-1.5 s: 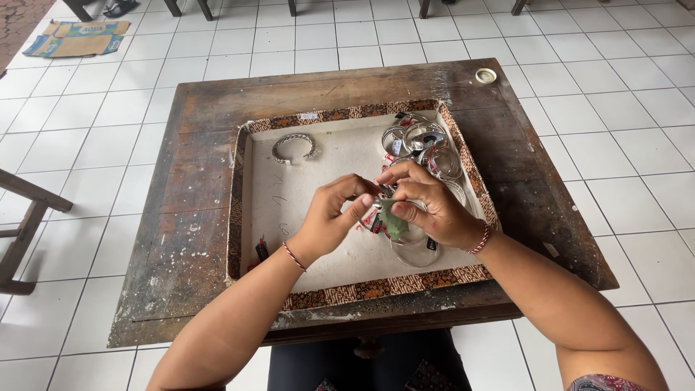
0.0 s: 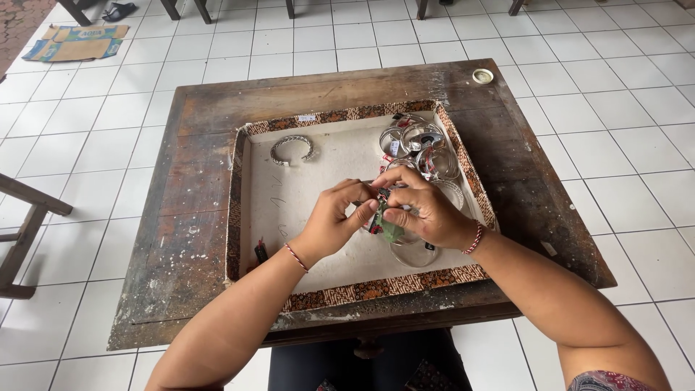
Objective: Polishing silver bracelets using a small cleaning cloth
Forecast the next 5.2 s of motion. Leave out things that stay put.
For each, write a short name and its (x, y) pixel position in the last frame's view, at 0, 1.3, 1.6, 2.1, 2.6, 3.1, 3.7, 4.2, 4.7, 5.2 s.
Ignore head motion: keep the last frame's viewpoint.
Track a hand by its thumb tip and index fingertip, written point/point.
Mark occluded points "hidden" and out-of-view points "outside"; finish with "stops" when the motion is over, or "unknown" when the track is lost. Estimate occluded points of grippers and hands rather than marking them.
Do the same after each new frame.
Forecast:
left hand: (378, 202)/(368, 213) (362, 186)/(356, 205) (373, 194)/(364, 208) (375, 197)/(369, 213) (372, 194)/(361, 213) (369, 195)/(360, 215) (358, 187)/(349, 211) (366, 189)/(360, 208) (375, 197)/(364, 205) (374, 196)/(362, 205)

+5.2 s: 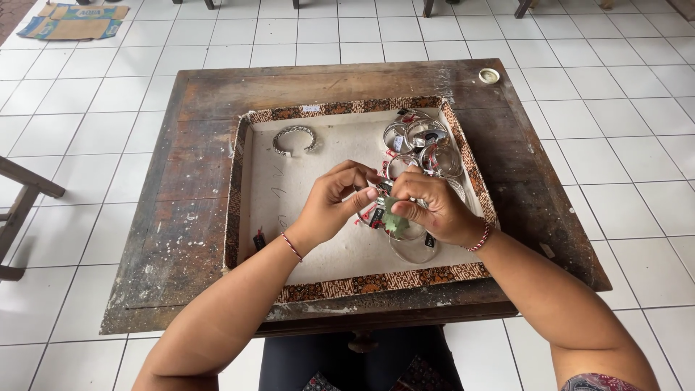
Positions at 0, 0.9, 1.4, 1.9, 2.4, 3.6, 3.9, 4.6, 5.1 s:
left hand: (377, 189)/(364, 198) (388, 203)/(375, 204) (377, 190)/(366, 198) (384, 199)/(373, 203) (372, 182)/(364, 196) (384, 197)/(379, 201) (379, 191)/(373, 200) (381, 193)/(375, 201) (385, 199)/(376, 201)
right hand: (391, 206)/(402, 216) (384, 214)/(391, 213) (389, 206)/(397, 208) (384, 215)/(396, 214) (391, 203)/(403, 213) (387, 202)/(400, 211) (389, 205)/(390, 206) (388, 211)/(401, 212) (385, 211)/(392, 207)

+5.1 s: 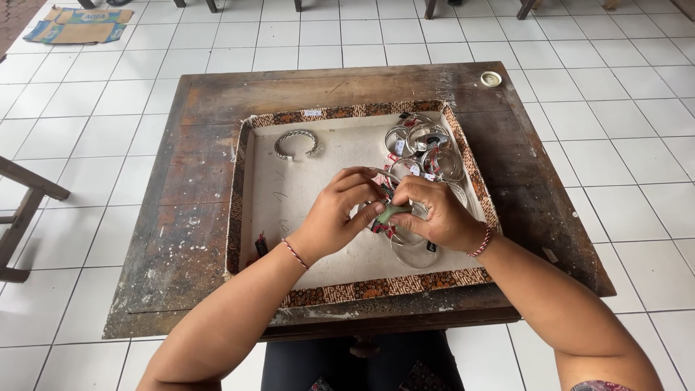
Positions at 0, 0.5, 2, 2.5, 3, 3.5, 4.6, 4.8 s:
small green cleaning cloth: (392, 213) (392, 213) (394, 212) (395, 201) (391, 186) (388, 219) (381, 216) (387, 217)
left hand: (387, 204)/(378, 207) (385, 202)/(376, 207) (381, 198)/(375, 209) (373, 186)/(370, 204) (369, 184)/(367, 201) (382, 197)/(378, 206) (386, 204)/(386, 195) (376, 197)/(375, 197)
right hand: (386, 217)/(393, 212) (387, 217)/(393, 210) (390, 218)/(398, 212) (395, 197)/(400, 212) (406, 185)/(397, 197) (389, 209)/(398, 217) (389, 216)/(393, 216) (391, 212)/(392, 212)

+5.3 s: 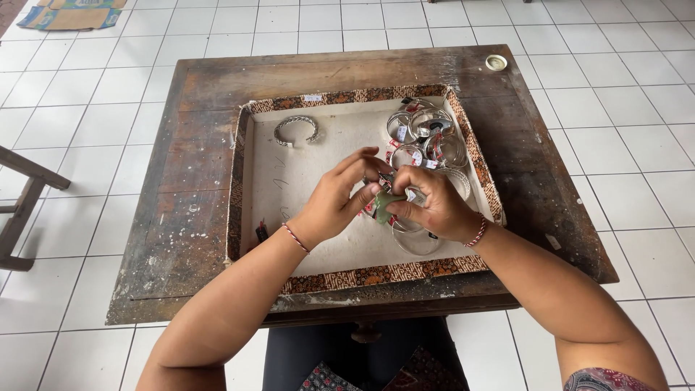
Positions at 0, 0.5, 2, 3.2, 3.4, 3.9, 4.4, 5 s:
left hand: (382, 185)/(377, 186) (388, 190)/(380, 189) (380, 180)/(370, 180) (389, 187)/(375, 184) (362, 164)/(367, 170) (379, 183)/(370, 193) (381, 182)/(372, 192) (361, 170)/(357, 187)
right hand: (389, 204)/(397, 198) (382, 210)/(395, 202) (391, 201)/(392, 198) (380, 204)/(386, 198) (392, 197)/(392, 196) (388, 200)/(398, 205) (387, 201)/(399, 202) (396, 193)/(405, 196)

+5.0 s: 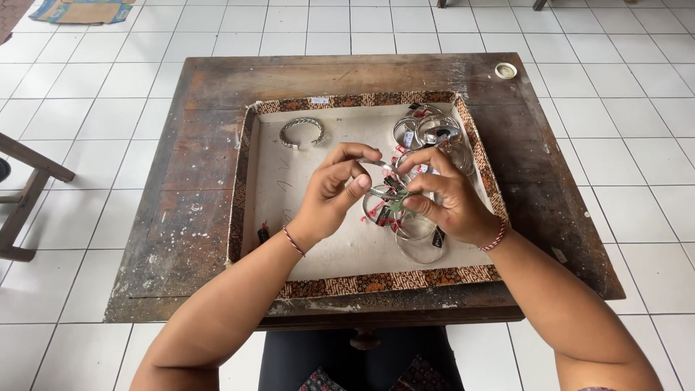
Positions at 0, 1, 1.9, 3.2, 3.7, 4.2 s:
smooth silver bracelet with tag: (380, 178) (383, 181) (386, 182) (388, 190) (389, 188) (396, 196)
left hand: (369, 176)/(363, 193) (374, 177)/(367, 188) (378, 178)/(369, 190) (375, 176)/(366, 193) (382, 179)/(372, 192) (393, 193)/(387, 198)

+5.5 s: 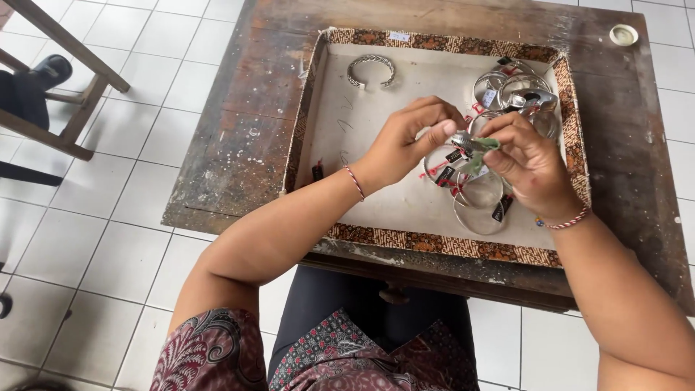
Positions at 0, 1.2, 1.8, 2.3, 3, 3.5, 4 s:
smooth silver bracelet with tag: (463, 141) (464, 151) (471, 145) (477, 137) (459, 136) (461, 143) (464, 144)
small green cleaning cloth: (478, 155) (474, 169) (470, 168) (467, 163) (474, 166) (469, 166) (473, 170)
left hand: (455, 126)/(458, 134) (459, 133)/(444, 157) (469, 150)/(452, 162) (470, 147)/(466, 146) (435, 99)/(450, 123) (451, 122)/(441, 147) (458, 130)/(444, 149)
right hand: (487, 155)/(482, 150) (481, 163)/(481, 168) (470, 162)/(475, 169) (470, 158)/(479, 164) (481, 163)/(483, 165) (478, 160)/(480, 166) (479, 162)/(480, 173)

